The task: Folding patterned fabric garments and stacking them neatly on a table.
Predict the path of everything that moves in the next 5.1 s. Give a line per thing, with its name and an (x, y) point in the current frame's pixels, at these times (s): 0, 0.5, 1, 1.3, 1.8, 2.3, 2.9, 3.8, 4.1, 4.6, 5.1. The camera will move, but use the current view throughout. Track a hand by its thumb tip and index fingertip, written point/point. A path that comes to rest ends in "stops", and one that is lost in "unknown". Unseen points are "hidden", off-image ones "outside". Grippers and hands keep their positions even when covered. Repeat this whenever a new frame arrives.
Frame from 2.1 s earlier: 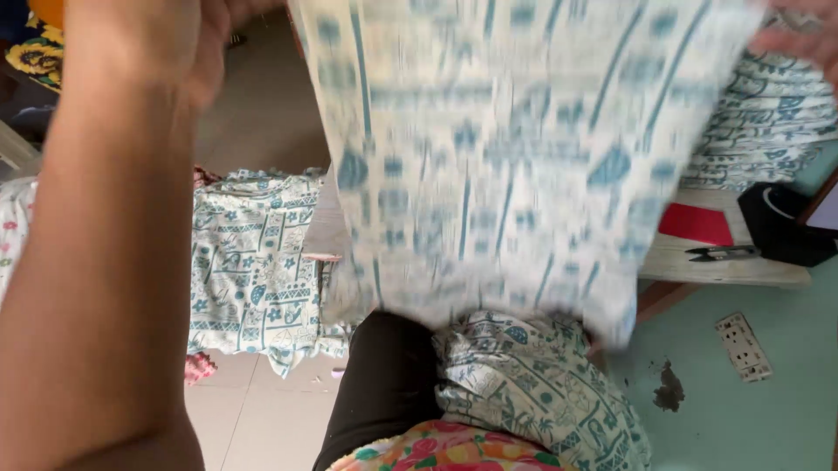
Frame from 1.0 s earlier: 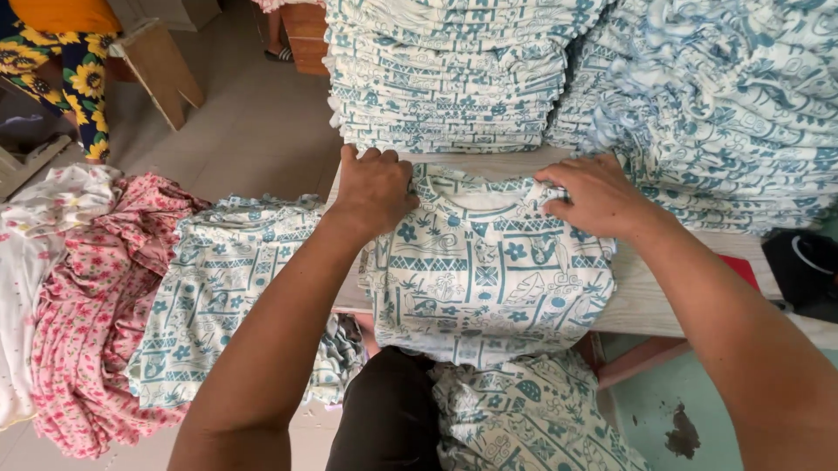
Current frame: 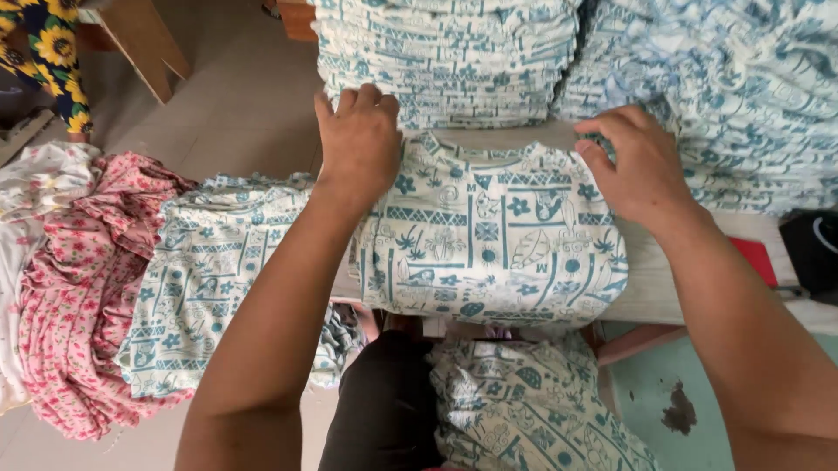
white and teal patterned shirt: (491, 235) (482, 245) (503, 261) stops
white and teal patterned shorts: (524, 399) (524, 399) (511, 424) (527, 432) outside outside outside outside (807, 426) (771, 408) (777, 439)
left hand: (394, 138)/(391, 118) (441, 213)/(426, 188) (438, 366)/(433, 364) (491, 418)/(490, 408) outside/(837, 406) outside outside outside outside outside outside
right hand: (580, 148)/(573, 133) (554, 259)/(559, 256) (524, 439)/(524, 439) (542, 452)/(537, 412) outside outside outside outside outside (788, 448)/(781, 442) outside

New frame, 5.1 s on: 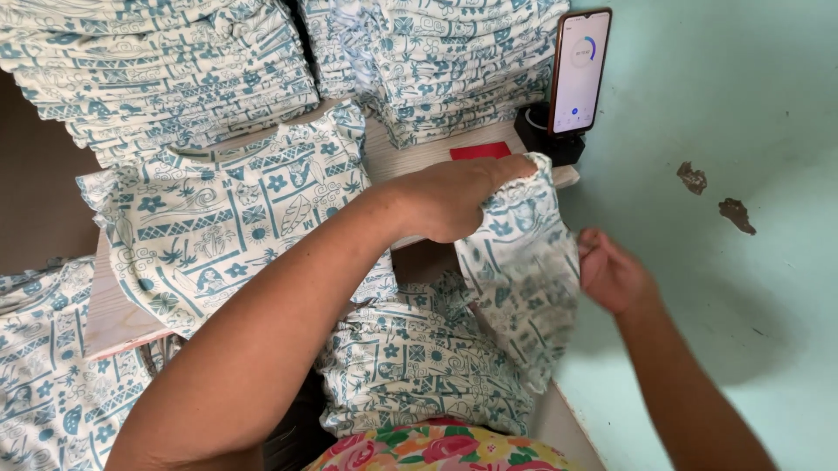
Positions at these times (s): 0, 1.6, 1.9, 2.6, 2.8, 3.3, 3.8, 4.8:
white and teal patterned shorts: (521, 275) (515, 217) (244, 293) (418, 358) (404, 362) (390, 358) (382, 341) (235, 197)
left hand: (461, 200)/(522, 168) (448, 203)/(531, 122) unknown
right hand: (597, 242)/(577, 233) (579, 203)/(576, 185) (365, 222)/(357, 194) (471, 295)/(458, 309) (462, 328)/(456, 303) (456, 328)/(452, 320) (482, 316)/(471, 299) (340, 130)/(342, 138)

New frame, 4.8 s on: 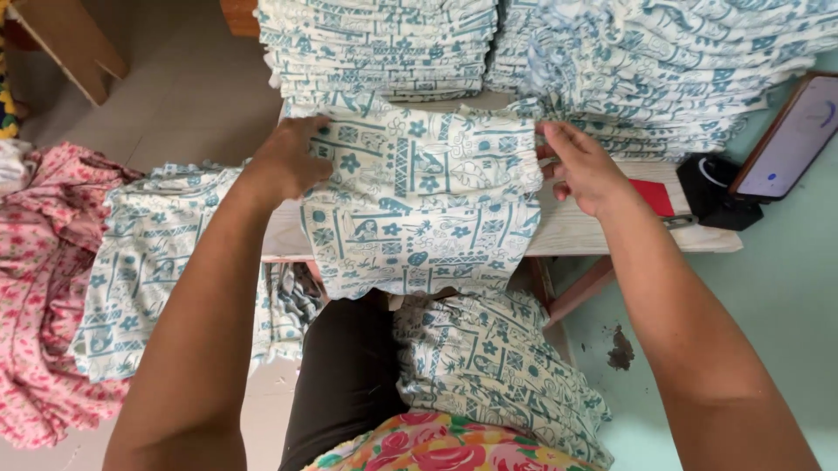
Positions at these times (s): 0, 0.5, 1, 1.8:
white and teal patterned shirt: (422, 229) (422, 229) (422, 229) (403, 253)
white and teal patterned shorts: (426, 154) (428, 153) (408, 152) (408, 152)
left hand: (327, 167)/(322, 116) (537, 158)/(515, 125) (488, 139)/(467, 105) (322, 308)/(329, 298)
right hand: (547, 122)/(537, 130) (539, 199)/(546, 203) (644, 336)/(640, 319) (519, 326)/(508, 315)

